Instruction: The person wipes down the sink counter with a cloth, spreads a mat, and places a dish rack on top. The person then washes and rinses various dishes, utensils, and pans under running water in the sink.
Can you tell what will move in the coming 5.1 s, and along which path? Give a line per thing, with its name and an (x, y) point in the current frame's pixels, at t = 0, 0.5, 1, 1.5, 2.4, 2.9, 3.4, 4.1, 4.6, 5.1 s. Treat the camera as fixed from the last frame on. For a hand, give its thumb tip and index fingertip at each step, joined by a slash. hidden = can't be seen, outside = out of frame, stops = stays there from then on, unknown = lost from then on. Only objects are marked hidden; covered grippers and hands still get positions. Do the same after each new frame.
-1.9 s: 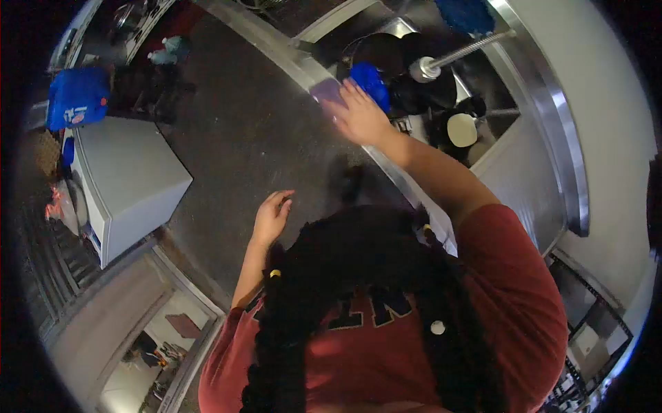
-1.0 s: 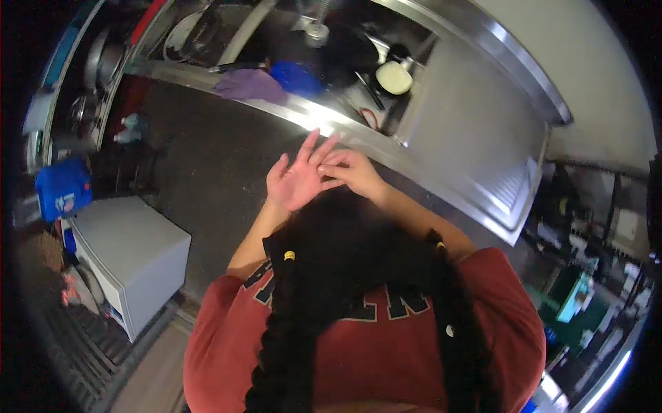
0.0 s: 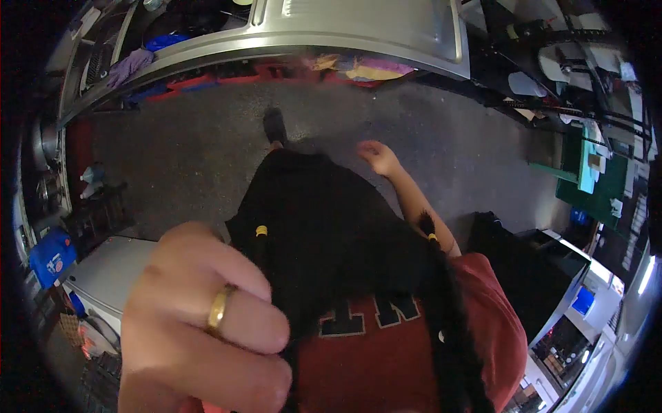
yellow and pink striped mat: (331, 64) (331, 64) (323, 102) (315, 148) (331, 138) (317, 75) hidden hidden (328, 65) (322, 66)
yellow and pink striped mat: (380, 69) (380, 69) (380, 69) (380, 69) (380, 69) hidden hidden (370, 74) (399, 183) (409, 244)
left hand: outside/(265, 403) (79, 126)/(149, 79) (224, 82)/(228, 78) (303, 141)/(312, 133) (309, 105)/(311, 99) (268, 61)/(268, 57) (292, 67)/(301, 57) (321, 60)/(316, 52) (349, 110)/(365, 95) (399, 236)/(409, 241)
right hand: (359, 151)/(357, 143) (354, 86)/(355, 85) (307, 57)/(312, 54) (330, 146)/(338, 142) (388, 159)/(396, 149) (349, 46)/(363, 45) (323, 51)/(325, 51) (367, 75)/(368, 78) (385, 181)/(381, 179) (391, 263)/(403, 257)

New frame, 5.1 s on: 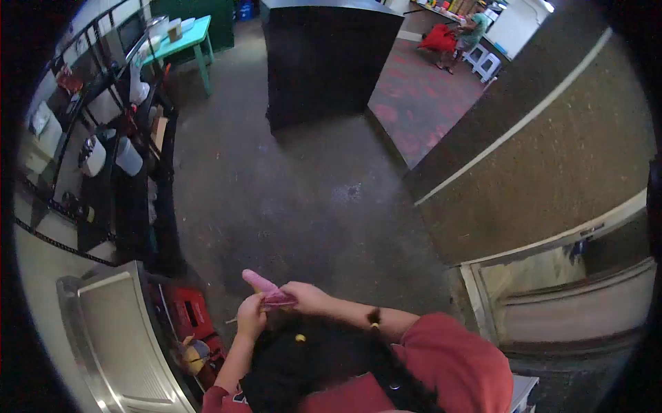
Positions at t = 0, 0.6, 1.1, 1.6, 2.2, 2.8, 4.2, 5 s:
yellow and pink striped mat: (268, 290) (267, 302) (110, 341) (127, 363) (131, 346) (101, 333) (98, 337) (96, 340)
left hand: (265, 304)/(264, 292) (185, 330)/(185, 323) (84, 384)/(78, 378) outside (130, 367)/(130, 376) (100, 353)/(96, 362) (107, 363)/(103, 367) (93, 360)/(91, 370)
right hand: (290, 302)/(281, 292) (353, 250)/(345, 245) (100, 244)/(99, 237) (129, 288)/(125, 294) (110, 316)/(102, 306) (80, 310)/(73, 302) (90, 312)/(81, 308) (83, 325)/(73, 321)

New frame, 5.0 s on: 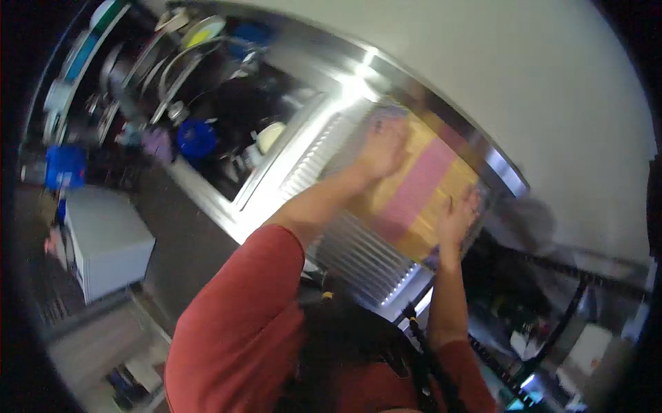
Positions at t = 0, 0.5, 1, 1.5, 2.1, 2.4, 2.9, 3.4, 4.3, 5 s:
yellow and pink striped mat: (419, 186) (410, 187) (404, 181) stops
dark plastic dish rack basket: hidden (165, 82) (165, 82) (165, 82) (165, 82) (169, 77) (137, 56) (85, 127) (218, 331) (418, 197)
left hand: (407, 151)/(405, 121) (384, 190)/(391, 163) (95, 209)/(95, 194) (38, 262)/(36, 253) (32, 170)/(34, 164) (59, 132)/(64, 126) (80, 87)/(83, 86) (88, 106)/(93, 106) (169, 264)/(196, 269) (345, 178)/(372, 154)
right hand: (449, 195)/(470, 181) (430, 206)/(453, 195) (231, 197)/(225, 186) (118, 161)/(115, 162) (146, 70)/(150, 73) (158, 70)/(162, 66) (128, 67)/(136, 69) (68, 161)/(74, 173) (149, 348)/(151, 360) (258, 368)/(275, 380)

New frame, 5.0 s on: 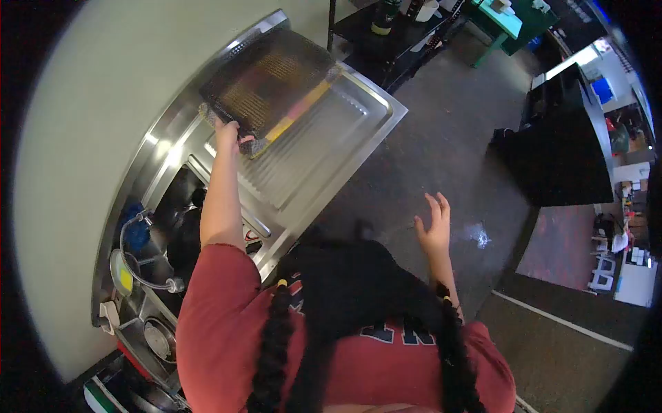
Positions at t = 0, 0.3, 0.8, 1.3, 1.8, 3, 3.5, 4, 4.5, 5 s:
large black plate: (182, 249) (182, 249) (182, 249) (182, 249) (182, 249) (182, 249) (182, 249) (185, 247) (182, 260) (201, 261)
left hand: (238, 121)/(225, 104) (238, 114)/(228, 97) (242, 115)/(231, 106) (196, 132)/(200, 126) outside (235, 359)/(232, 353) (196, 342)/(194, 337) (171, 331)/(171, 327) (164, 323)/(165, 320) (178, 299)/(180, 295)
right hand: (419, 216)/(429, 193) (438, 209)/(447, 187) (428, 209)/(436, 187) (556, 217)/(557, 206) (546, 269)/(545, 267) (218, 278)/(218, 278) (196, 242)/(204, 245) (196, 241)/(199, 244) (196, 260)/(205, 252) (227, 269)/(232, 251)

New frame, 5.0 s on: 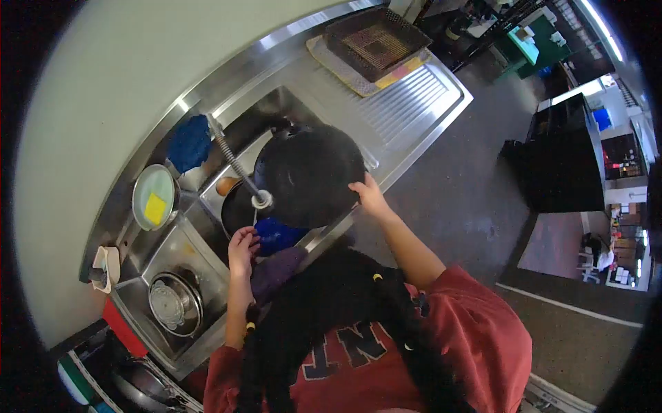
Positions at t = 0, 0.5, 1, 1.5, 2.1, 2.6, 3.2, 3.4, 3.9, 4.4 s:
large black plate: (309, 176) (392, 153) (393, 146) (388, 143) stops
black bowl: hidden (285, 190) (285, 190) (284, 188) (277, 195) (268, 189) (247, 197) (243, 203) (202, 244) (293, 230)
black bowl with cream dish nested inside: (305, 142) (305, 142) (305, 142) (305, 142) (305, 142) (304, 144) (298, 150) (295, 153) (302, 177) (351, 152)
left hand: (249, 230)/(252, 225) (255, 217)/(254, 215) (270, 207)/(268, 207) (286, 176)/(273, 172) (265, 191)/(261, 194) (260, 203)/(244, 185) (247, 219)/(243, 197) (236, 230)/(237, 203) (210, 262)/(195, 244) (285, 247)/(268, 222)
right hand: (352, 182)/(352, 169) (422, 168)/(420, 160) (421, 161)/(420, 157) (427, 200)/(427, 195) (321, 167)/(321, 163) (308, 154)/(318, 149) (302, 154)/(306, 151) (299, 158)/(301, 155) (310, 194)/(305, 186) (363, 171)/(358, 159)

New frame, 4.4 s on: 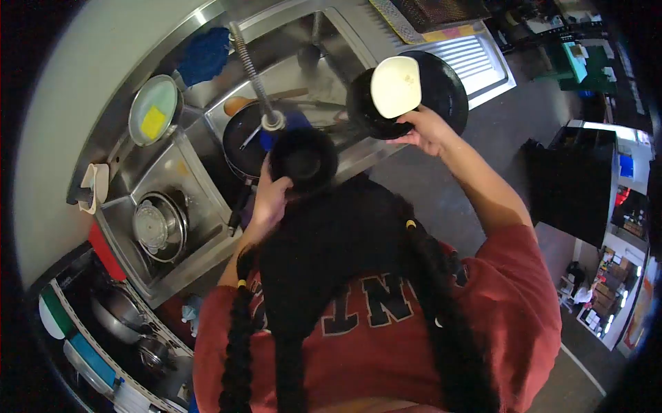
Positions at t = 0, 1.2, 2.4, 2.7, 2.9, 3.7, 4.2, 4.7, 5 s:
black bowl: (303, 162) (426, 105) (436, 95) stops
black bowl with cream dish nested inside: (392, 91) (452, 79) stops
blue plastic lid: (283, 126) (283, 126) (278, 138) (276, 135) (282, 136) (291, 122) (299, 111) (325, 107) (383, 99)
left hand: (290, 179)/(276, 149) (413, 113)/(405, 89) (273, 133)/(282, 132) (288, 129)/(280, 125) (294, 128)/(283, 120) (277, 124)/(272, 114) (272, 136)/(271, 129) (274, 125)/(274, 119) (258, 142)/(253, 137)
right hand: (398, 116)/(393, 102) (466, 94)/(458, 79) (238, 59)/(231, 52) (263, 102)/(271, 87) (293, 125)/(300, 117) (304, 112)/(312, 111) (296, 107)/(291, 107) (329, 104)/(329, 93) (385, 94)/(383, 79)

